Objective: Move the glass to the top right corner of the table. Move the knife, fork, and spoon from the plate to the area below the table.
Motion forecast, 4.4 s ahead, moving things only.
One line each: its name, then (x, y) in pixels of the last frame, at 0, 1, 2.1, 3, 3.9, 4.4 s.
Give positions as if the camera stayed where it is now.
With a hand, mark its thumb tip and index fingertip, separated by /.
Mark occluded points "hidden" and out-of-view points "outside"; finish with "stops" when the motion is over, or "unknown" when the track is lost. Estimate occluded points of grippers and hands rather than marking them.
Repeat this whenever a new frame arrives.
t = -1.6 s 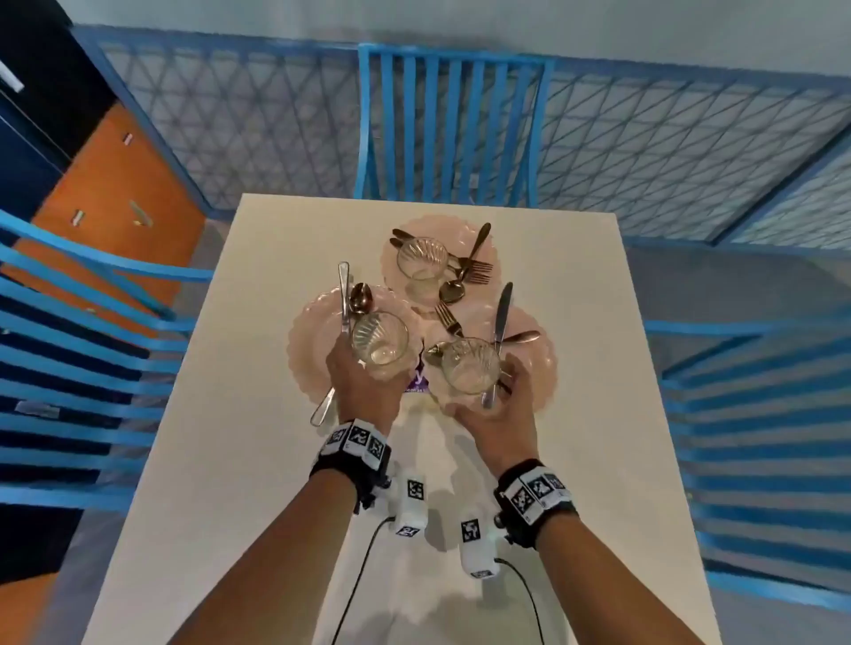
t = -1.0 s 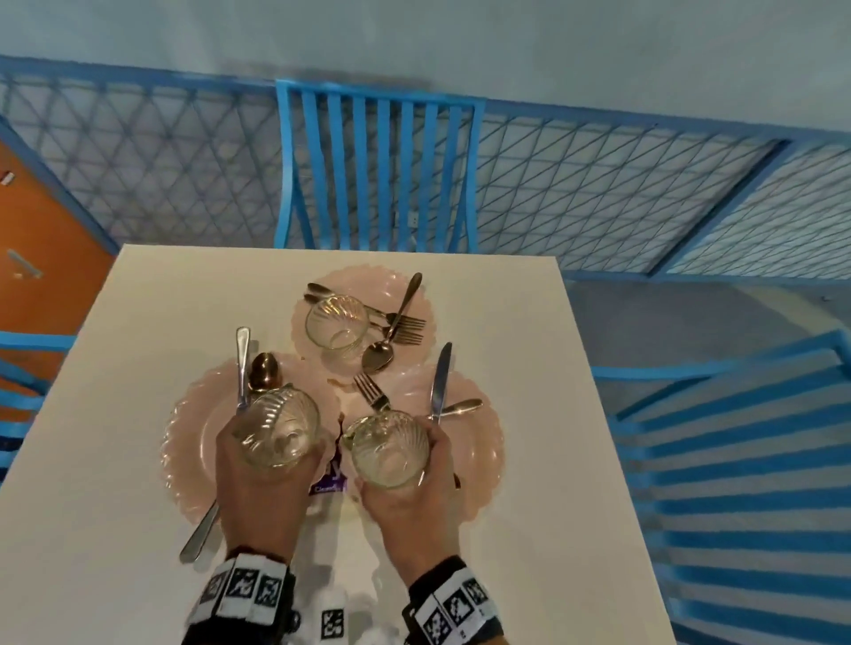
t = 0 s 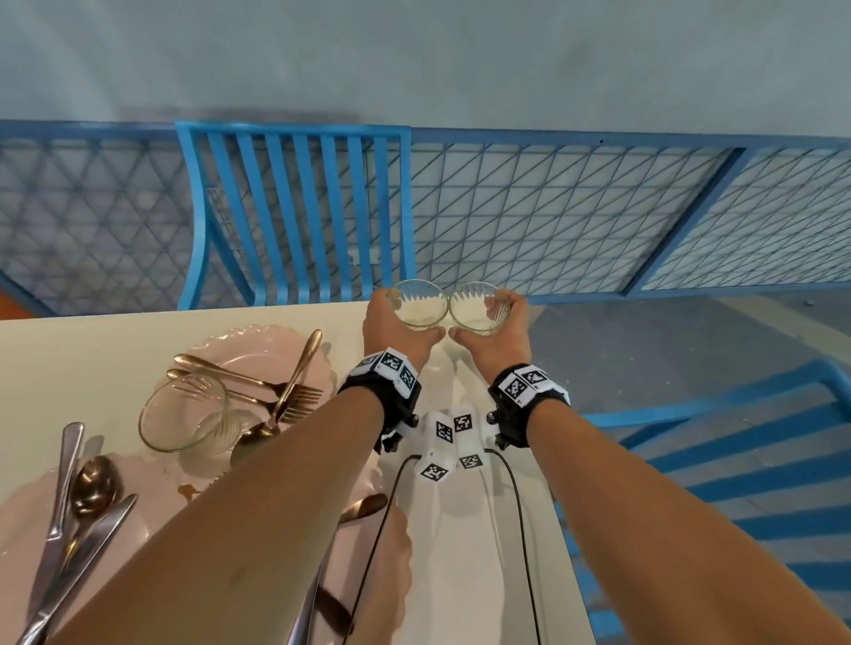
clear ribbed glass: (187, 416) hidden hidden hidden (444, 355) (444, 355)
silver table knife: (77, 569) (77, 569) (77, 569) (77, 569) (41, 602) (15, 625)
silver table knife: (330, 509) (330, 509) (330, 509) (330, 509) (330, 509) (336, 526)

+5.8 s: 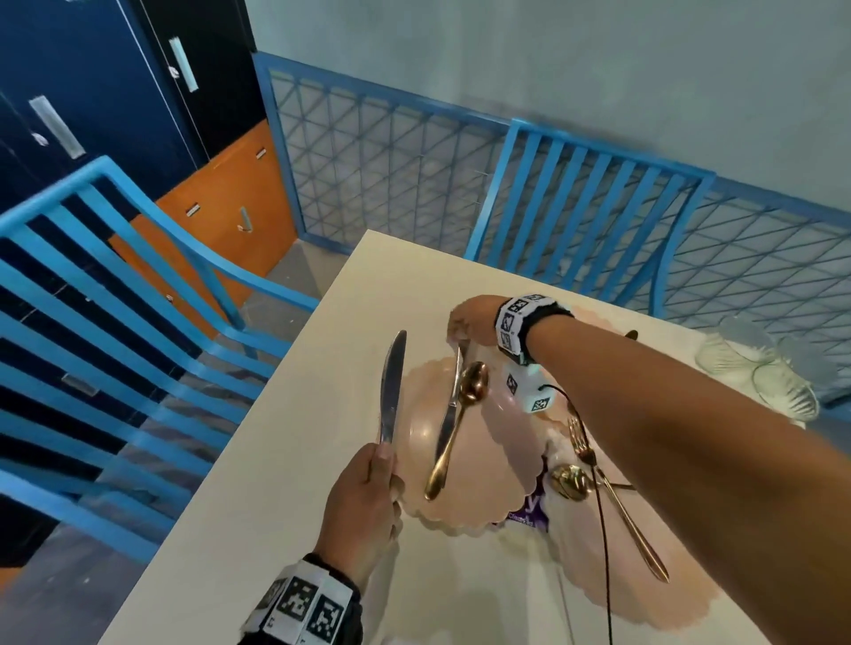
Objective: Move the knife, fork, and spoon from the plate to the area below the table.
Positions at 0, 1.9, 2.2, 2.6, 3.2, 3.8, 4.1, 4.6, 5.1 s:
silver table knife: (388, 419) hidden hidden hidden hidden hidden outside stops
silver table knife: (391, 419) hidden hidden hidden hidden hidden outside stops
silver table knife: (452, 396) hidden hidden hidden hidden hidden outside stops
gold spoon: (457, 423) (457, 423) (457, 423) (457, 423) (457, 423) (457, 423) (457, 423) (464, 400) (471, 416)
gold spoon: (585, 483) (585, 483) (585, 483) (585, 483) (585, 483) (585, 483) (618, 493) (605, 479) (717, 488)

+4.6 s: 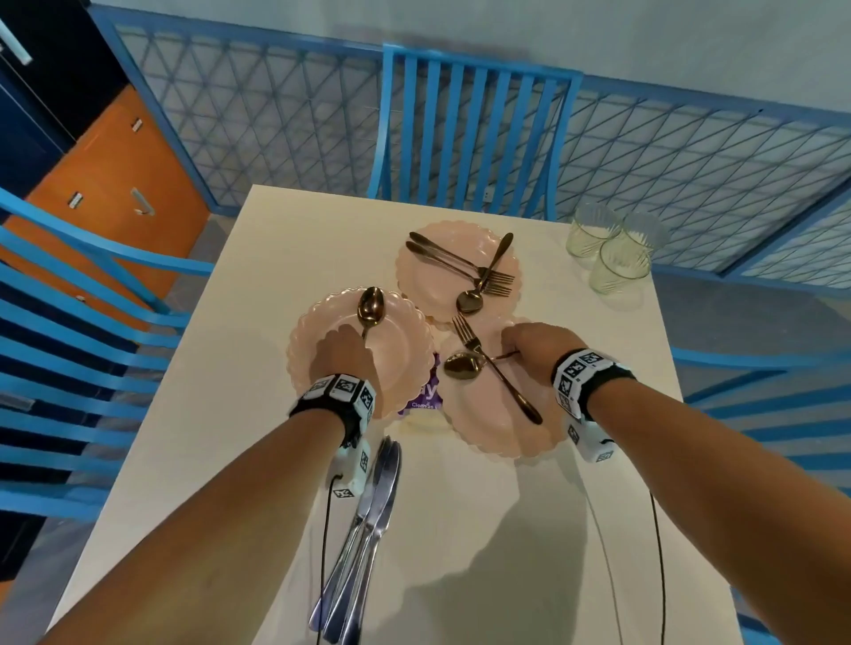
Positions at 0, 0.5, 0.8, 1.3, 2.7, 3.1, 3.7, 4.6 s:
gold spoon: (367, 323) (365, 331) (414, 353) (397, 341) (418, 380) (428, 455) hidden hidden
gold spoon: (489, 359) (556, 340) (451, 353) (403, 342) (423, 379) (433, 450) hidden hidden
gold spoon: (484, 275) (484, 275) (484, 275) (483, 276) (435, 375) (439, 431) hidden hidden
left hand: (370, 350)/(355, 340) (358, 359)/(370, 359) (415, 372)/(431, 378) (390, 363)/(408, 369) (424, 398)/(436, 404) (455, 475)/(455, 481) unknown
right hand: (516, 355)/(508, 351) (582, 347)/(588, 351) (453, 378)/(457, 394) (472, 311)/(468, 320) (438, 433)/(447, 446) (446, 517)/(452, 545) unknown

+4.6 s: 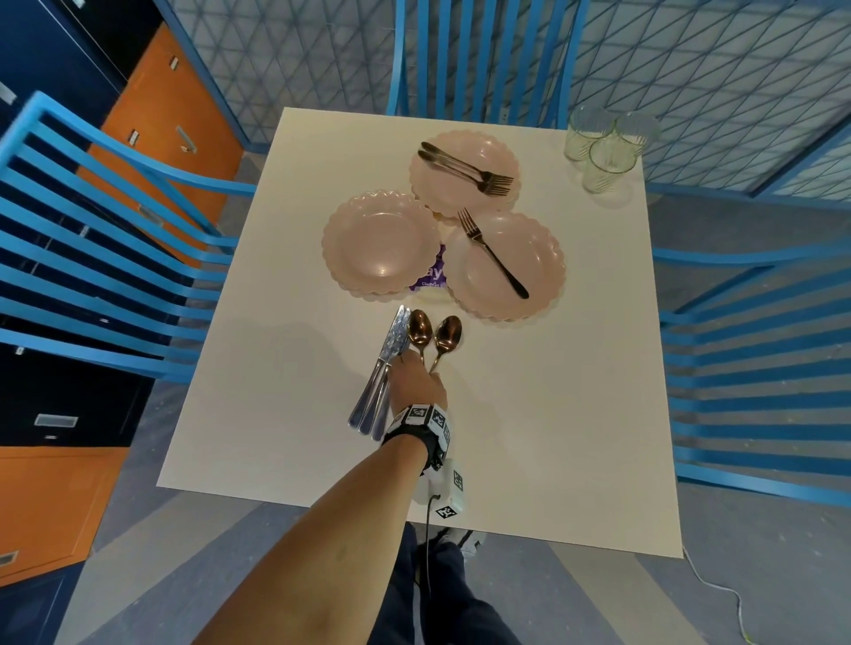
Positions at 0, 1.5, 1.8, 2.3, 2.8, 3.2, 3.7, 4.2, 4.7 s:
gold fork: (492, 253) (492, 253) (492, 253) (488, 245) (506, 233) (458, 247) (483, 353) hidden hidden
pair of gold forks: (465, 169) (465, 169) (465, 169) (472, 172) (458, 121) (438, 239) (475, 351) hidden hidden

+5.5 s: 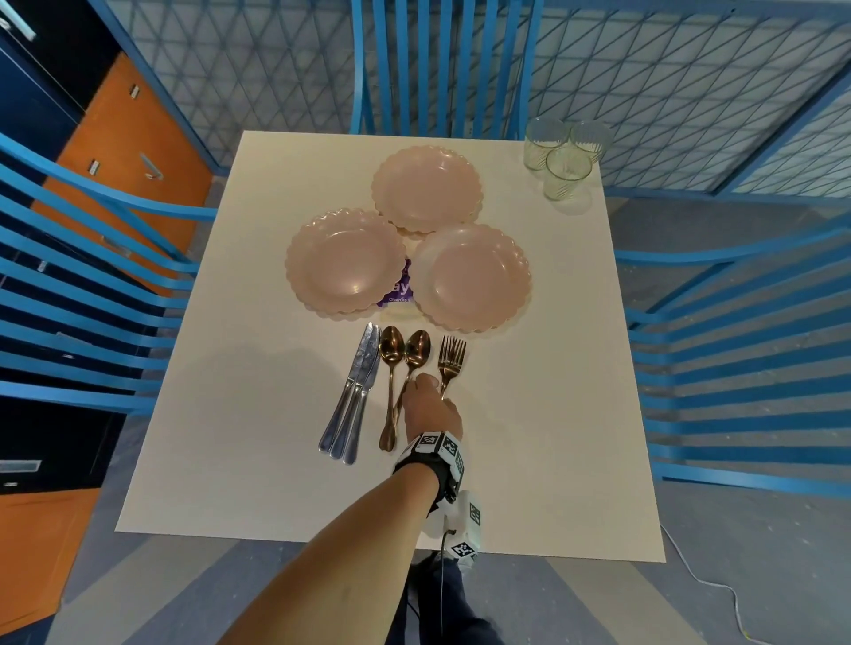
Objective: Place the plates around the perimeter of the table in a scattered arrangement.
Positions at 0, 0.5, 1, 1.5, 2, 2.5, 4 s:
pink scalloped plate: (346, 263) (346, 263) (343, 262) (348, 253) (337, 234) (331, 224) (439, 287)
pink scalloped plate: (471, 278) (471, 278) (471, 279) (401, 251) (363, 231) (355, 223) (456, 288)
pink scalloped plate: (427, 190) (427, 190) (427, 190) (427, 190) (427, 190) (438, 190) (569, 342)

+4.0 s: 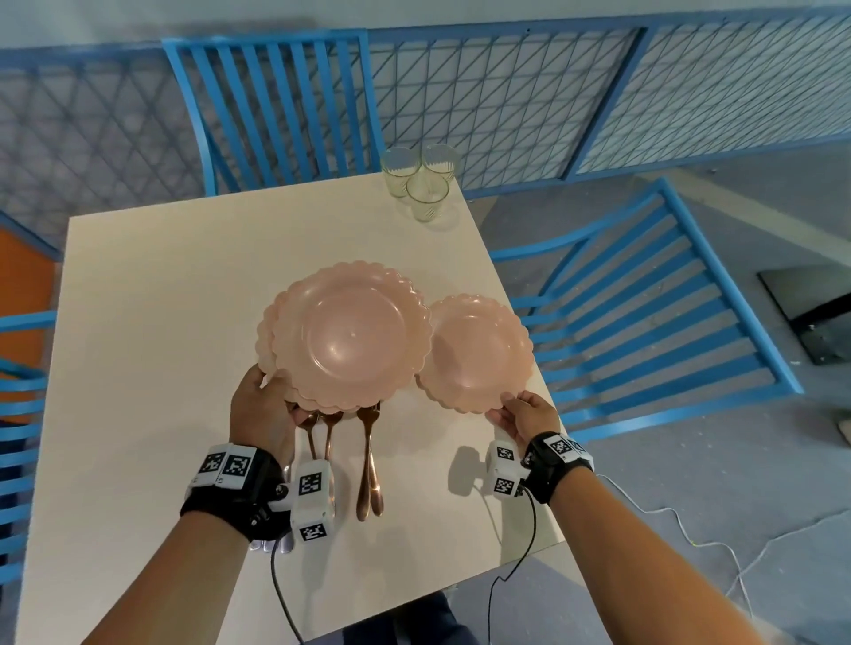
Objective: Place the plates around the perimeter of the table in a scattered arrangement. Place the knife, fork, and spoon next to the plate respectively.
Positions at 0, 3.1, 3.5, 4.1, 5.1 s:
pink scalloped plate: (330, 342) hidden (123, 429) stops
pink scalloped plate: (351, 334) (292, 231) stops

